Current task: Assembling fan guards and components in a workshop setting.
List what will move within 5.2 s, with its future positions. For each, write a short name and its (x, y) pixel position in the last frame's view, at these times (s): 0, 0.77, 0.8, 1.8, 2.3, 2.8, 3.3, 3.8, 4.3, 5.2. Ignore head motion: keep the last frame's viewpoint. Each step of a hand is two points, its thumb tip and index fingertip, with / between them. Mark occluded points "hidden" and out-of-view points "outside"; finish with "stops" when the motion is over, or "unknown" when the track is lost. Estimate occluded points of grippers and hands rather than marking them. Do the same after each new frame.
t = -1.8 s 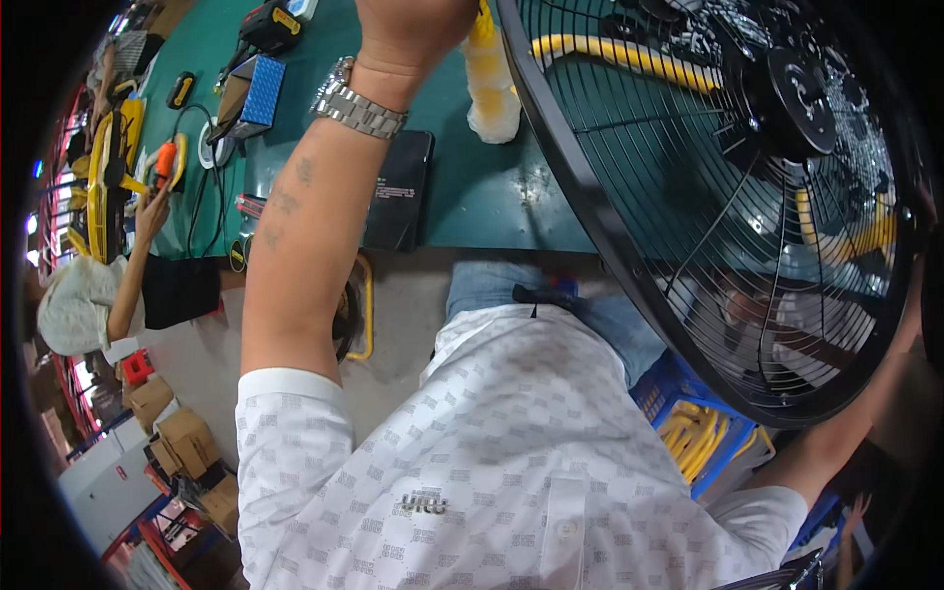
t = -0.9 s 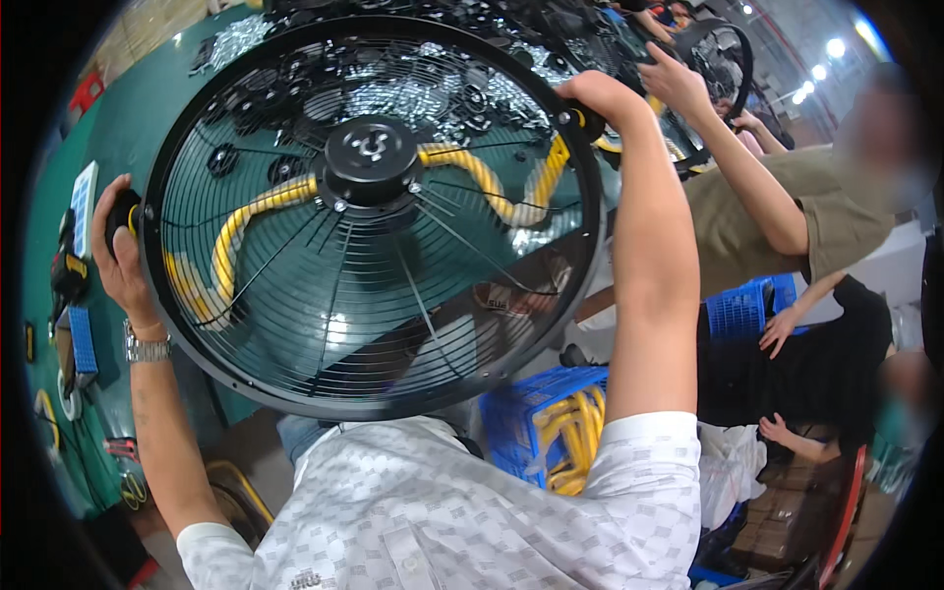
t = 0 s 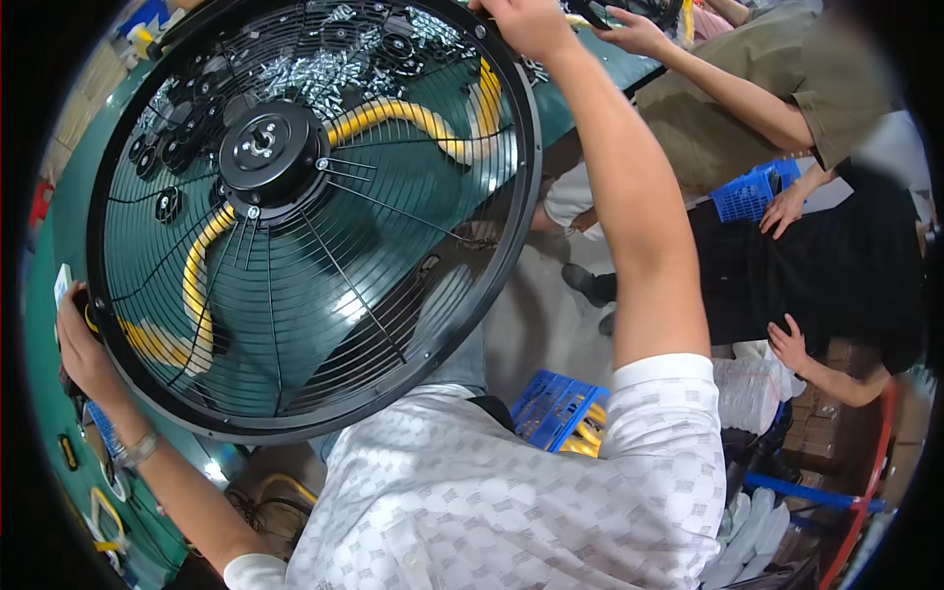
black fan guard with yellow stand: (295, 199) (266, 146) (264, 148) (255, 146) (254, 143) (254, 145) (267, 139) (279, 136) (280, 137) (256, 133)
left hand: (75, 300)/(75, 272) (84, 306)/(81, 277) (83, 302)/(80, 273) (88, 278)/(88, 272) (95, 262)/(102, 261) (76, 271)/(94, 266) (69, 292)/(80, 269) (67, 298)/(78, 275) (65, 299)/(77, 269) (77, 313)/(75, 279)
right hand: outside outside/(469, 14) outside/(469, 8) outside/(483, 3) outside outside outside outside outside outside

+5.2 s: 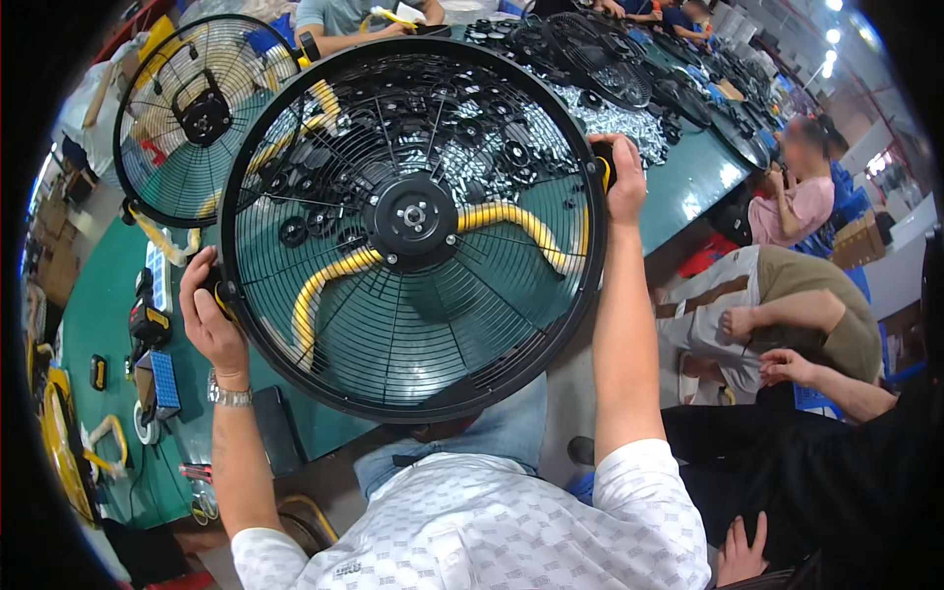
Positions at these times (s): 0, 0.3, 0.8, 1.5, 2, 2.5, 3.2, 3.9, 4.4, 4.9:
black fan guard with yellow stand: (411, 229) (412, 229) (410, 231) (408, 235) (402, 220) (409, 214) (409, 212) (403, 160) stops
left hand: (196, 293)/(202, 265) (204, 277)/(210, 262) (205, 283)/(208, 259) (185, 271)/(199, 254) (199, 266)/(207, 257) (199, 263)/(210, 253) (195, 285)/(207, 256) (203, 257)/(214, 252) (206, 259)/(220, 250) (211, 258)/(225, 245)
right hand: (622, 142)/(602, 137) (622, 145)/(606, 138) (613, 138)/(597, 136) (618, 143)/(595, 136) (625, 151)/(604, 138) (617, 152)/(598, 139) (615, 168)/(587, 171) (570, 225)/(584, 207) (626, 146)/(606, 141) (635, 137)/(610, 138)

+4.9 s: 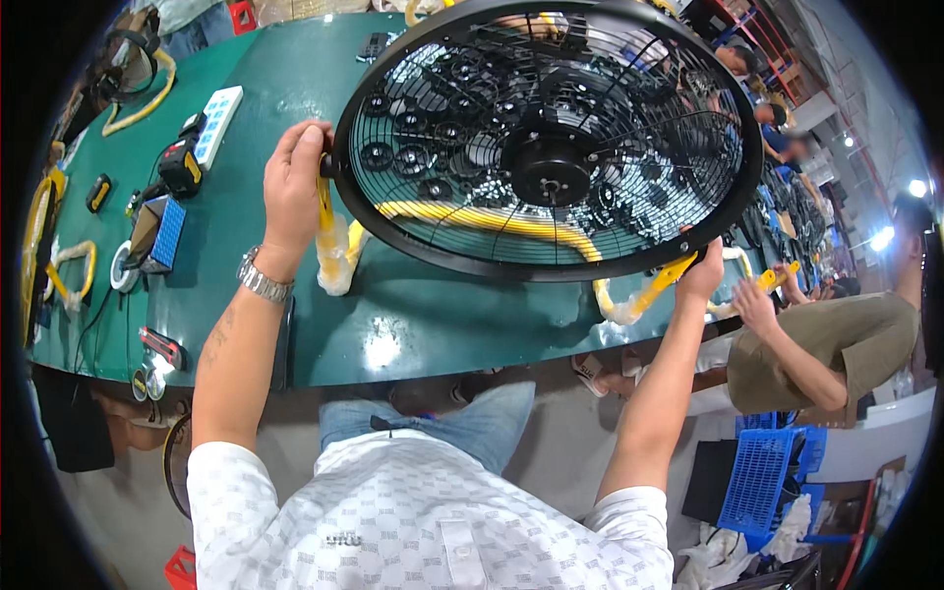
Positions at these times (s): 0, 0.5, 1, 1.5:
black fan guard with yellow stand: (546, 155) (547, 153) (548, 155) (454, 142)
left hand: (319, 132)/(335, 129) (315, 110)/(338, 116) (327, 118)/(342, 123) (256, 69)/(276, 81)
right hand: (718, 235)/(698, 225) (713, 288)/(698, 255) (717, 230)/(698, 222) (541, 357)/(551, 329)

